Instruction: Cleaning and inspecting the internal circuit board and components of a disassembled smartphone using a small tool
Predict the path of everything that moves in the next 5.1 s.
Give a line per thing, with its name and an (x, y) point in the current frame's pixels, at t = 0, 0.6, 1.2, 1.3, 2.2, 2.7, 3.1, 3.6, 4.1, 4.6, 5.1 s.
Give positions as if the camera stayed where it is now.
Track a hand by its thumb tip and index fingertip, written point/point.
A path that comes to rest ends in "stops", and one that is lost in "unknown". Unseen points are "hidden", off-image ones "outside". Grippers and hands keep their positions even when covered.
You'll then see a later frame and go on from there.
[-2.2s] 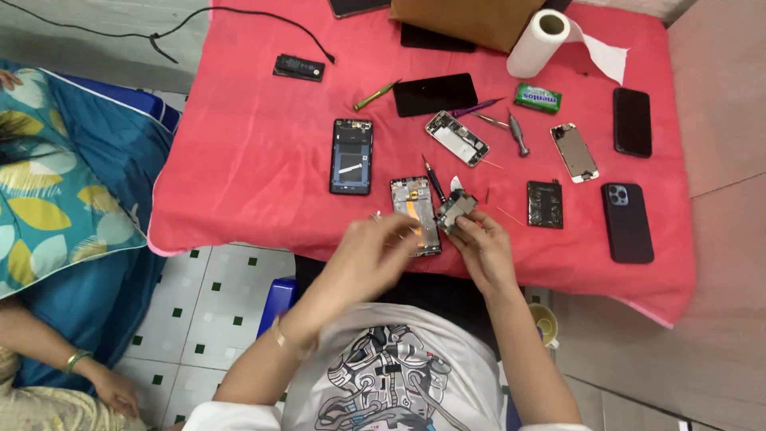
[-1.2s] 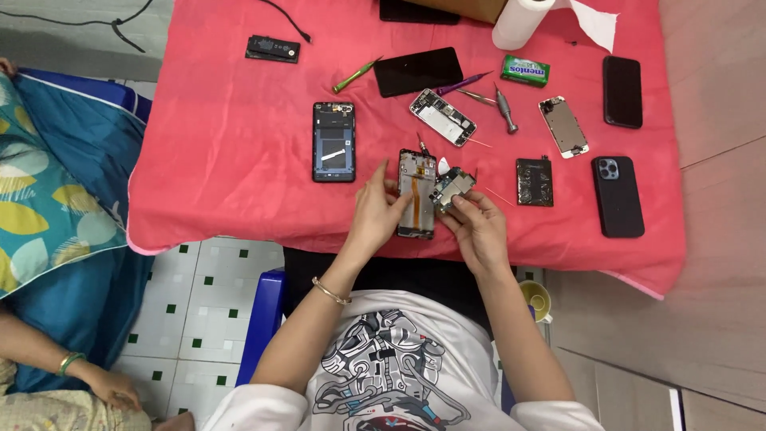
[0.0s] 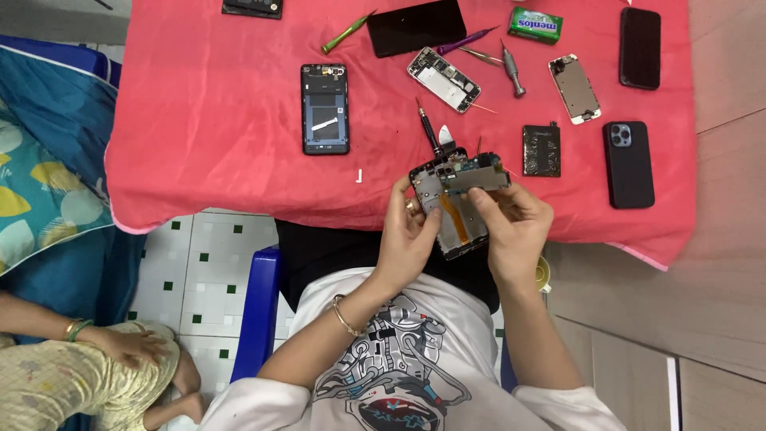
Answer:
phone chassis with orange ribbon cable: (450, 206) (450, 203) (447, 204) (448, 205) (443, 220) (440, 237) stops
circuit board with metal shield: (474, 176) (455, 180) (454, 185) (456, 186) (442, 190) (448, 205) (448, 205) (454, 204) (449, 205) stops
left hand: (438, 210)/(423, 172) (442, 211)/(423, 168) (438, 209)/(425, 169) (441, 210)/(429, 169) (422, 208)/(421, 179) (426, 218)/(433, 181) (434, 231)/(437, 178) (431, 226)/(432, 179) (432, 224)/(433, 177) (433, 224)/(435, 179) (436, 226)/(440, 185)
right hand: (465, 191)/(476, 191) (453, 198)/(462, 204) (453, 201)/(460, 205) (452, 203)/(459, 207) (456, 212)/(493, 171) (467, 226)/(480, 181) (462, 226)/(475, 182) (469, 224)/(487, 181) (460, 222)/(478, 181) (457, 225)/(475, 182) (461, 228)/(473, 187)

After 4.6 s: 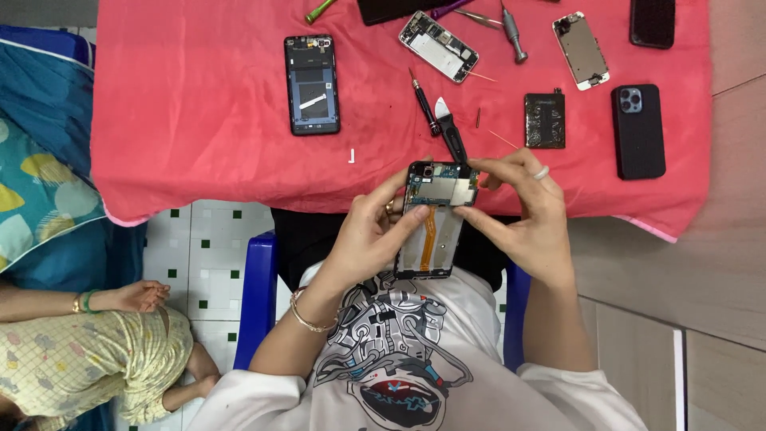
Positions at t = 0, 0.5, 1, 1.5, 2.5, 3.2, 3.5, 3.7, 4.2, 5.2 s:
phone chassis with orange ribbon cable: (434, 220) (435, 219) (443, 228) (442, 232) (434, 232) (458, 245) (456, 247) (457, 247) (439, 248) (434, 229)
circuit board with metal shield: (442, 187) (443, 191) (446, 219) (445, 227) (437, 210) (461, 247) (460, 247) (459, 249) (437, 248) (434, 221)
left hand: (428, 207)/(429, 159) (430, 210)/(433, 165) (436, 236)/(444, 197) (434, 245)/(443, 204) (432, 227)/(434, 193) (446, 249)/(463, 230) (441, 250)/(456, 232) (443, 251)/(459, 232) (439, 259)/(440, 236) (435, 226)/(434, 205)
right hand: (453, 207)/(471, 161) (457, 210)/(469, 166) (475, 224)/(486, 199) (478, 226)/(490, 208) (465, 219)/(475, 187) (474, 248)/(481, 235) (466, 259)/(475, 232) (472, 254)/(477, 236) (447, 252)/(453, 237) (447, 216)/(452, 207)

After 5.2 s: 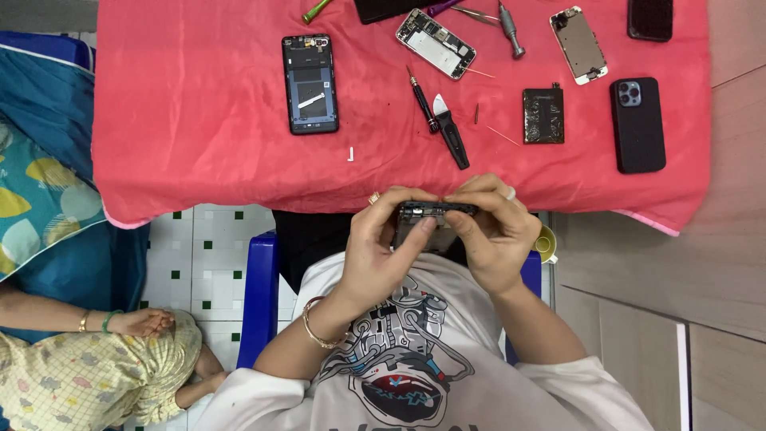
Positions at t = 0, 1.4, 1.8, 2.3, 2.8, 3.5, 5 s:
phone chassis with orange ribbon cable: (433, 223) (420, 253) (417, 238) (421, 221) (415, 233) (384, 196) (442, 233)
circuit board with metal shield: (433, 214) (425, 213) (420, 208) (429, 199) (423, 202) (381, 159) (448, 196)
left hand: (434, 219)/(433, 198) (419, 216)/(427, 205) (409, 212)/(414, 203) (420, 210)/(416, 206) (419, 206)/(416, 203) (383, 162)/(379, 160) (410, 210)/(427, 193)
right hand: (446, 209)/(450, 200) (463, 242)/(456, 222) (460, 224)/(455, 216) (455, 209)/(458, 202) (453, 225)/(453, 222) (454, 164)/(455, 160) (457, 197)/(464, 204)

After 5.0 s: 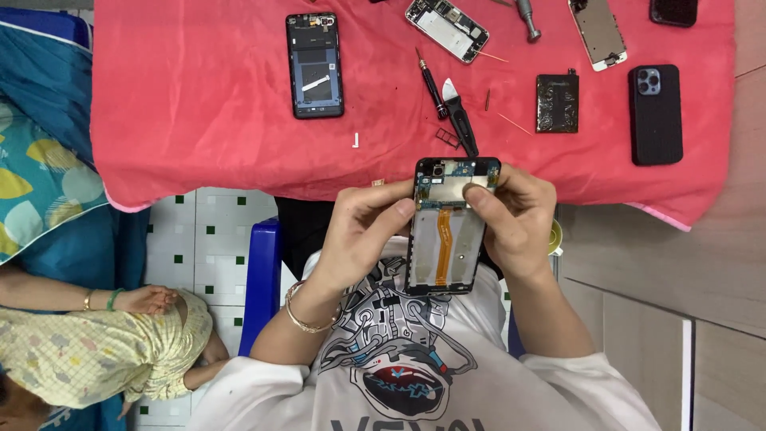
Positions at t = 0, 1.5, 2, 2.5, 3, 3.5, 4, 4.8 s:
phone chassis with orange ribbon cable: (449, 225) (443, 216) (440, 218) (399, 237) (399, 246) (397, 242) (404, 248) (403, 247)
circuit board with metal shield: (456, 187) (448, 189) (441, 191) (390, 208) hidden hidden hidden hidden
black precision screwdriver: (431, 86) (431, 86) (431, 86) (431, 86) (431, 86) (445, 97) (440, 240) (431, 238)
left hand: (416, 201)/(434, 184) (439, 202)/(445, 175) (429, 200)/(440, 168) (388, 224)/(390, 183) (390, 237)/(391, 199) (390, 226)/(388, 201) (390, 239)/(393, 207) (390, 238)/(389, 204)
right hand: (465, 188)/(472, 196) (440, 215)/(448, 193) (434, 215)/(442, 187) (395, 228)/(391, 203) (436, 102)/(448, 86) (455, 113)/(455, 100) (441, 251)/(440, 236) (430, 246)/(426, 230)

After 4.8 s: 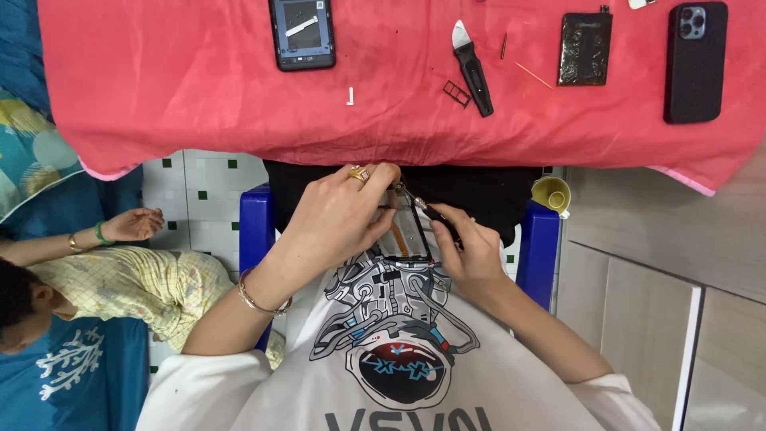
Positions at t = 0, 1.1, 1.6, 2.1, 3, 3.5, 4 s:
phone chassis with orange ribbon cable: (405, 225) (401, 225) (398, 224) (396, 220) (430, 206) (456, 196) (488, 192)
circuit board with metal shield: hidden hidden (391, 196) (387, 195) (425, 167) (466, 156) (506, 144)
black precision screwdriver: (436, 217) (433, 216) (431, 211) (437, 199) (525, 78) stops
left hand: (389, 215)/(389, 178) (397, 207)/(406, 170) (399, 197)/(411, 173) (401, 199)/(406, 180) (445, 180)/(450, 166) (467, 185)/(462, 153) (476, 200)/(471, 154)
right hand: (434, 223)/(430, 205) (438, 220)/(428, 210) (442, 220)/(428, 210) (445, 212)/(438, 199) (450, 190)/(452, 161) (479, 171)/(488, 144) (529, 150)/(533, 145)

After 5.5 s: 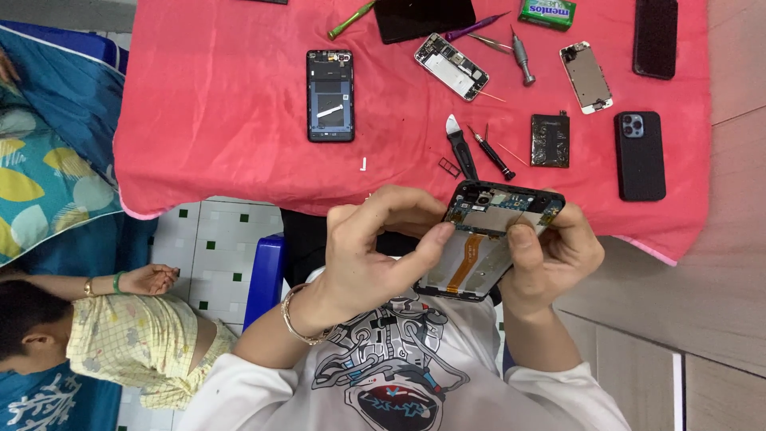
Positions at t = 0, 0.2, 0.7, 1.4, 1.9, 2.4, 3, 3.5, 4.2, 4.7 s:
phone chassis with orange ribbon cable: (485, 242) (484, 241) (472, 211) (508, 225) (513, 230) (509, 234) (502, 218) (490, 212) (497, 205) (498, 206)
circuit board with metal shield: (503, 213) (503, 212) (490, 189) (519, 221) (522, 230) (518, 238) (510, 213) (495, 199) (505, 195) (507, 198)
left hand: (444, 221)/(441, 208) (447, 224)/(443, 200) (447, 212)/(449, 188) (461, 250)/(460, 244) (459, 250)/(469, 229) (455, 245)/(467, 221) (451, 238)/(457, 224) (451, 210)/(440, 200) (454, 209)/(466, 201) (453, 212)/(462, 192)
right hand: (513, 223)/(526, 214) (520, 226)/(528, 220) (466, 216)/(485, 187) (472, 222)/(514, 214) (473, 219)/(519, 220) (471, 215)/(518, 225) (469, 211)/(507, 207) (455, 203)/(484, 197) (463, 193)/(494, 190) (470, 196)/(506, 190)

